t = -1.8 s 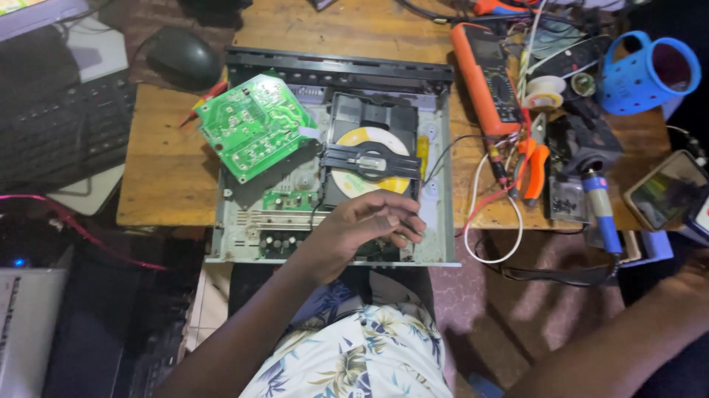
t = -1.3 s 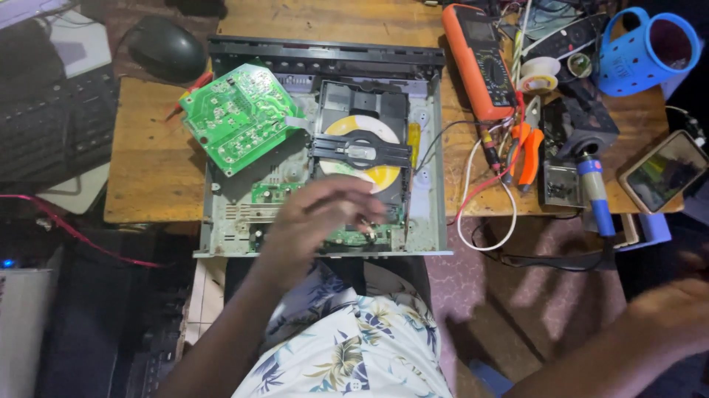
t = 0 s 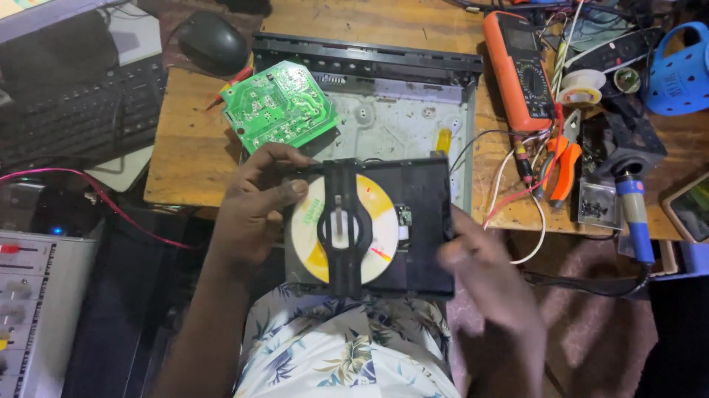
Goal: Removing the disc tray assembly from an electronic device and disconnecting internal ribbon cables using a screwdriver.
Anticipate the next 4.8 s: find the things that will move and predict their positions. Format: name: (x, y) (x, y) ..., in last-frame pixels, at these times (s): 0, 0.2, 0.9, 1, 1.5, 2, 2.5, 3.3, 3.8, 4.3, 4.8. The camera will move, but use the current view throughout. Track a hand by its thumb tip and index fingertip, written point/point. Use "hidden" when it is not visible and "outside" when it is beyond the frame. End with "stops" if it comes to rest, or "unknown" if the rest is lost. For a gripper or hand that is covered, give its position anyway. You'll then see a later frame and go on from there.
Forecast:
black disc tray assembly: (369, 228) (406, 206) (349, 143) (318, 129) (234, 143) (356, 97) (385, 80) (403, 109) stops
yellow-handled screwdriver: (443, 144) (443, 144) (443, 144) (443, 144) (443, 144) (436, 147) (509, 154) (497, 167) (472, 179) (500, 171) (502, 170)
white ribbon cable with blue tip: hidden hidden (346, 217) (326, 200) (248, 215) (356, 153) (352, 116) (364, 148) stops
black multimeter probe: hidden hidden hidden (378, 215) (378, 215) (378, 215) (378, 215) (394, 224) (394, 221) (330, 144) (333, 144)
left hand: (305, 185)/(297, 164) (287, 162)/(296, 143) (326, 167)/(333, 154) (282, 161)/(287, 150) (209, 166)/(213, 140) (341, 80)/(343, 75) (359, 55)/(351, 36) (389, 200)/(396, 192) (383, 232)/(394, 208) (343, 138)/(347, 128) (305, 176)/(348, 151)
right hand: (460, 237)/(432, 197) (464, 233)/(458, 199) (440, 206)/(422, 194) (453, 213)/(428, 214) (467, 214)/(444, 200) (432, 160)/(446, 126) (499, 158)/(502, 133) (498, 168)/(515, 144) (473, 188)/(481, 166) (493, 170)/(519, 153) (494, 170)/(521, 150)

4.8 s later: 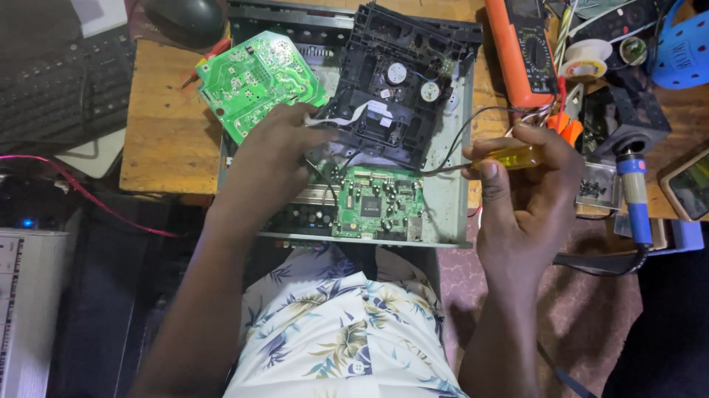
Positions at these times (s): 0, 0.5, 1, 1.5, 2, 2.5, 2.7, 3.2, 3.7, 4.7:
black disc tray assembly: (397, 88) (397, 88) (397, 88) (397, 88) (397, 88) (395, 88) (404, 90) (397, 93) (370, 104) (353, 107)
yellow-handled screwdriver: (506, 159) (492, 161) (486, 160) (463, 164) (473, 160) (541, 176) (519, 175) (432, 204) (433, 192) (433, 192)
white ribbon cable with blue tip: (346, 119) (346, 119) (346, 119) (346, 119) (346, 119) (352, 98) (340, 107) (353, 126) (372, 165) (334, 172)
left hand: (290, 162)/(337, 134) (331, 176)/(361, 169) (395, 198)/(397, 195) (390, 202)/(399, 189) (396, 195)/(400, 190) (358, 139)/(339, 82) (357, 139)/(359, 93) (349, 148)/(344, 105) (346, 154)/(331, 128) (321, 161)/(324, 125)
right hand: (495, 157)/(525, 134) (482, 157)/(511, 135) (457, 156)/(498, 137) (452, 170)/(451, 149) (464, 164)/(479, 143) (501, 164)/(527, 166) (493, 164)/(510, 158) (427, 214)/(420, 181) (436, 200)/(429, 181) (435, 192)/(423, 176)

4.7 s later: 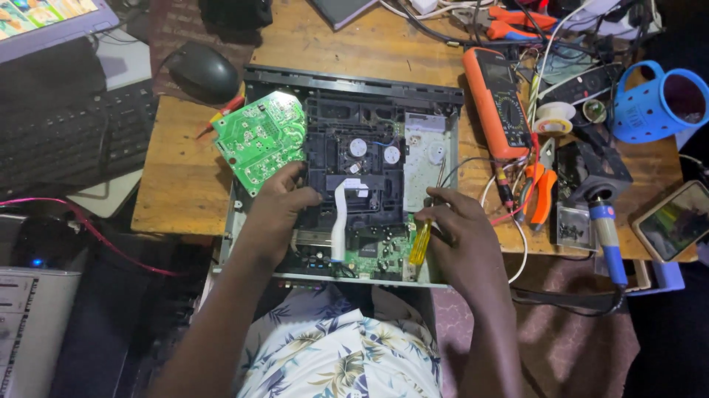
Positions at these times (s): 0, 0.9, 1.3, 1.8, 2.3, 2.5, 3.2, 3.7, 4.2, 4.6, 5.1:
black disc tray assembly: (356, 160) (358, 163) (360, 164) (362, 163) (360, 164) (360, 164) (359, 165) (358, 164) (359, 162) (367, 159) (373, 161)
white ribbon cable with blue tip: (340, 219) (348, 215) (353, 209) (355, 210) (355, 210) (353, 210) (353, 211) (354, 210) (354, 213) (344, 223) (345, 228)
left hand: (325, 206)/(328, 173) (330, 199)/(333, 171) (331, 198)/(330, 174) (334, 196)/(331, 175) (334, 190)/(328, 172) (334, 191)/(329, 170) (332, 190)/(329, 170) (341, 192)/(332, 171) (338, 197)/(332, 173) (333, 208)/(331, 168) (331, 211)/(330, 172)
right hand: (429, 233)/(417, 219) (423, 226)/(417, 212) (426, 227)/(418, 213) (427, 226)/(419, 212) (428, 225)/(418, 212) (429, 225)/(418, 213) (429, 227)/(418, 212) (427, 225)/(415, 212) (430, 225)/(416, 212) (430, 205)/(424, 178) (424, 149)/(437, 137)

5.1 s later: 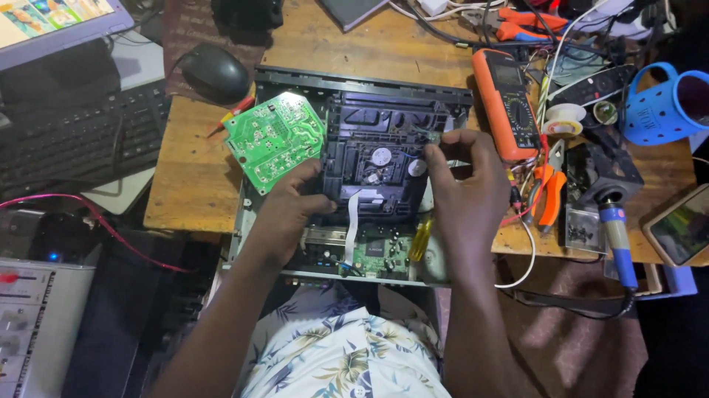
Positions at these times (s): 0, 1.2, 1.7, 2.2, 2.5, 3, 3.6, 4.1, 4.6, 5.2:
black disc tray assembly: (382, 160) (398, 162) (400, 166) (387, 158) (386, 158) (392, 160) (393, 160) (397, 161) (405, 162) (408, 163)
yellow-handled screwdriver: (421, 237) (421, 237) (421, 237) (423, 234) (429, 251) (535, 192) (487, 209) (467, 234) (477, 241) (437, 248)
white ribbon cable with blue tip: (353, 227) (368, 232) (364, 230) (366, 222) (366, 222) (366, 223) (369, 225) (370, 226) (375, 228) (376, 229)
left hand: (339, 209)/(339, 171) (353, 224)/(339, 179) (355, 220)/(344, 182) (346, 213)/(331, 175) (344, 209)/(335, 172) (348, 207)/(336, 165) (350, 211)/(335, 169) (355, 216)/(342, 173) (351, 217)/(355, 175) (361, 215)/(366, 173)
right hand: (433, 149)/(446, 137) (418, 139)/(422, 133) (508, 158)/(502, 162) (444, 251)/(430, 222) (443, 239)/(435, 228) (496, 163)/(484, 157) (454, 172)/(443, 167) (428, 192)/(419, 186) (442, 197)/(432, 189) (400, 205)/(388, 199)

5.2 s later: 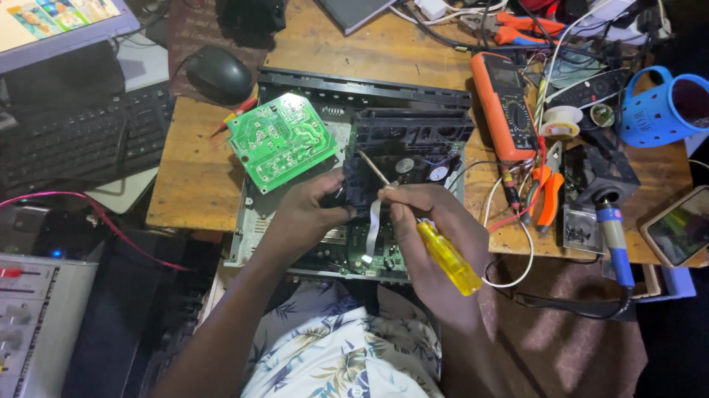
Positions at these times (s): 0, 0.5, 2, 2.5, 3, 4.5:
yellow-handled screwdriver: (434, 243) (436, 237) (483, 223) (490, 232) (479, 224) (491, 213)
white ribbon cable with blue tip: (374, 227) (375, 227) (375, 227) (375, 225) (375, 226) (360, 222)
left hand: (360, 213)/(365, 171) (358, 215)/(362, 177) (358, 212)/(365, 172) (362, 213)/(368, 172) (360, 212)/(364, 170) (351, 155)/(340, 142)
right hand: (397, 200)/(386, 193) (403, 193)/(392, 184) (436, 194)/(421, 189) (435, 204)/(422, 202) (435, 189)/(420, 185) (463, 176)/(467, 159)

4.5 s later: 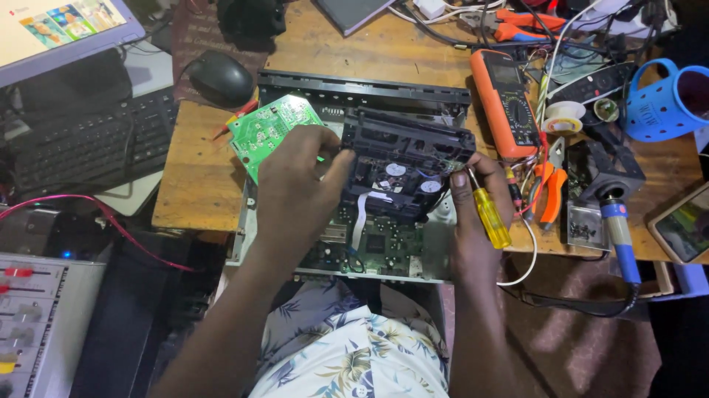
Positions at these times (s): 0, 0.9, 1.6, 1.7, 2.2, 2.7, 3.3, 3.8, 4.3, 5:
white ribbon cable with blue tip: (360, 221) (359, 219) hidden hidden hidden hidden (358, 191) (357, 189) hidden hidden
left hand: (349, 155)/(338, 142) (355, 224)/(361, 214) (363, 155)/(360, 159) (357, 160)/(356, 168) (364, 195)/(356, 187) (379, 149)/(376, 148) (267, 168)/(273, 173) (334, 206)/(352, 183) (361, 177)/(362, 176) (379, 161)/(366, 169)

